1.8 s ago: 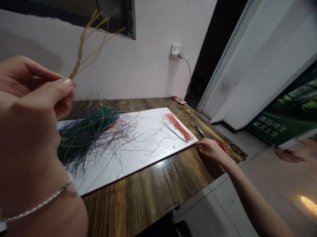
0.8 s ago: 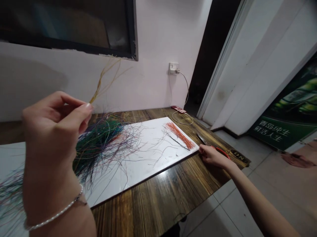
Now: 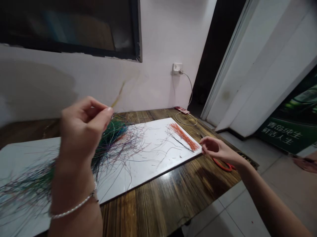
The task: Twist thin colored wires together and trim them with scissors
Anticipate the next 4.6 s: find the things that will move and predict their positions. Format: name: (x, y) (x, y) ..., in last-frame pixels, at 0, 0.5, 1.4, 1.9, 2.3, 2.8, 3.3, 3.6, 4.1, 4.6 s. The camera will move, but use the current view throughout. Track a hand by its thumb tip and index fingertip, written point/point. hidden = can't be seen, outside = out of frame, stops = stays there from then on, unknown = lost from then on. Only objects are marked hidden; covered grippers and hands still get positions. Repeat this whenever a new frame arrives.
bundle of thin yellow wires: (113, 105) (141, 107) (143, 112) (153, 126) (155, 122) (156, 121) (155, 120) (151, 118) (145, 115) (144, 118)
left hand: (115, 113)/(111, 116) (142, 114)/(139, 119) (144, 115)/(144, 120) (152, 127)/(152, 135) (152, 125)/(153, 133) (154, 125)/(156, 129) (154, 124)/(152, 131) (149, 121)/(145, 128) (144, 120)/(141, 125) (145, 123)/(143, 129)
right hand: (203, 151)/(200, 146) (142, 118)/(153, 115) (144, 120)/(147, 110) (151, 134)/(142, 122) (153, 129)/(149, 125) (158, 125)/(154, 125) (155, 127)/(153, 125) (154, 126)/(152, 126) (153, 123)/(148, 128) (151, 126)/(147, 131)

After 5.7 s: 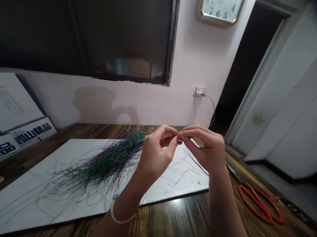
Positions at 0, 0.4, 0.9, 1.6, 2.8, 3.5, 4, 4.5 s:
bundle of thin yellow wires: (178, 134) (175, 135) (177, 135) (184, 137) (186, 136) (180, 132) (176, 133) (171, 137)
left hand: (180, 138)/(179, 138) (176, 137)/(166, 129) (175, 138)/(170, 128) (179, 142)/(184, 135) (182, 141)/(187, 138) (177, 138)/(178, 137) (173, 136)/(171, 130) (169, 138)/(167, 136)
right hand: (183, 138)/(180, 140) (181, 139)/(177, 141) (183, 137)/(181, 138) (186, 135)/(185, 136) (184, 136)/(186, 134) (181, 138)/(179, 136) (180, 136)/(186, 136) (177, 140)/(181, 137)

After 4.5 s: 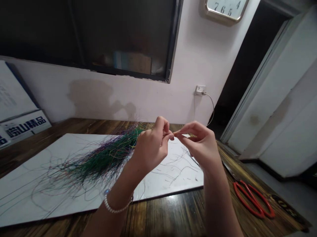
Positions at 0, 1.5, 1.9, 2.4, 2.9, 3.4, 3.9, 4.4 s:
bundle of thin yellow wires: (172, 134) (171, 137) (173, 137) (177, 139) (180, 146) (184, 136) (183, 131) (173, 130)
left hand: (169, 135)/(168, 132) (167, 136)/(170, 138) (171, 135)/(171, 137) (170, 136)/(175, 139) (177, 142)/(175, 149) (180, 134)/(183, 131) (181, 133)/(182, 134) (177, 128)/(176, 131)
right hand: (178, 137)/(182, 134) (179, 140)/(172, 139) (179, 141)/(175, 140) (181, 142)/(178, 141) (181, 145)/(182, 146) (183, 135)/(184, 134) (179, 135)/(182, 134) (179, 135)/(176, 137)

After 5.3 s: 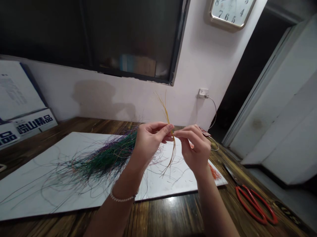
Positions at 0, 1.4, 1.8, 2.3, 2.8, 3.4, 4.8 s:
right hand: (183, 135)/(173, 139) (175, 135)/(174, 133) (175, 136)/(174, 134) (175, 138)/(175, 136) (173, 137)/(178, 135) (176, 137)/(173, 135) (171, 137)/(170, 137)

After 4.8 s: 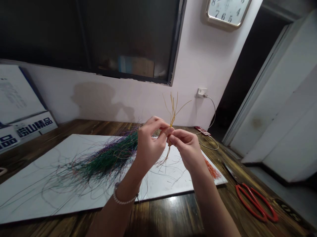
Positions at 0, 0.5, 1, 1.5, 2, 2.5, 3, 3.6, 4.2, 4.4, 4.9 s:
bundle of thin yellow wires: (170, 131) (171, 132) (164, 138) (161, 139) (158, 138) (159, 138) (157, 139) (156, 141) (155, 143) stops
left hand: (170, 127)/(171, 135) (170, 128)/(172, 135) (167, 126)/(163, 127) (163, 124)/(159, 123) (159, 121)/(154, 120) (161, 122)/(156, 122) (156, 121)/(156, 120) (157, 122)/(157, 124) (155, 124)/(156, 124) (155, 125)/(157, 125) (153, 126)/(152, 125)
right hand: (169, 138)/(168, 138) (169, 138)/(169, 139) (163, 143)/(163, 144) (159, 144)/(161, 145) (158, 145)/(157, 143) (158, 148)/(159, 146) (158, 148)/(159, 147) (160, 150)/(157, 149) (160, 150)/(156, 150) (160, 150)/(156, 151) (161, 153)/(158, 152)

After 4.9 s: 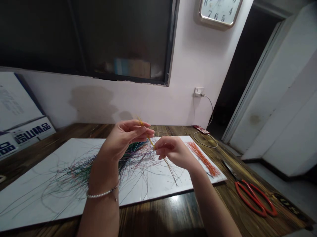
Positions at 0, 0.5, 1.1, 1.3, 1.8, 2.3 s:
left hand: (149, 128)/(149, 127) (146, 129)/(139, 127) (149, 120)/(147, 121) (150, 120)/(148, 119) (148, 125)/(144, 123) (150, 122)/(149, 123)

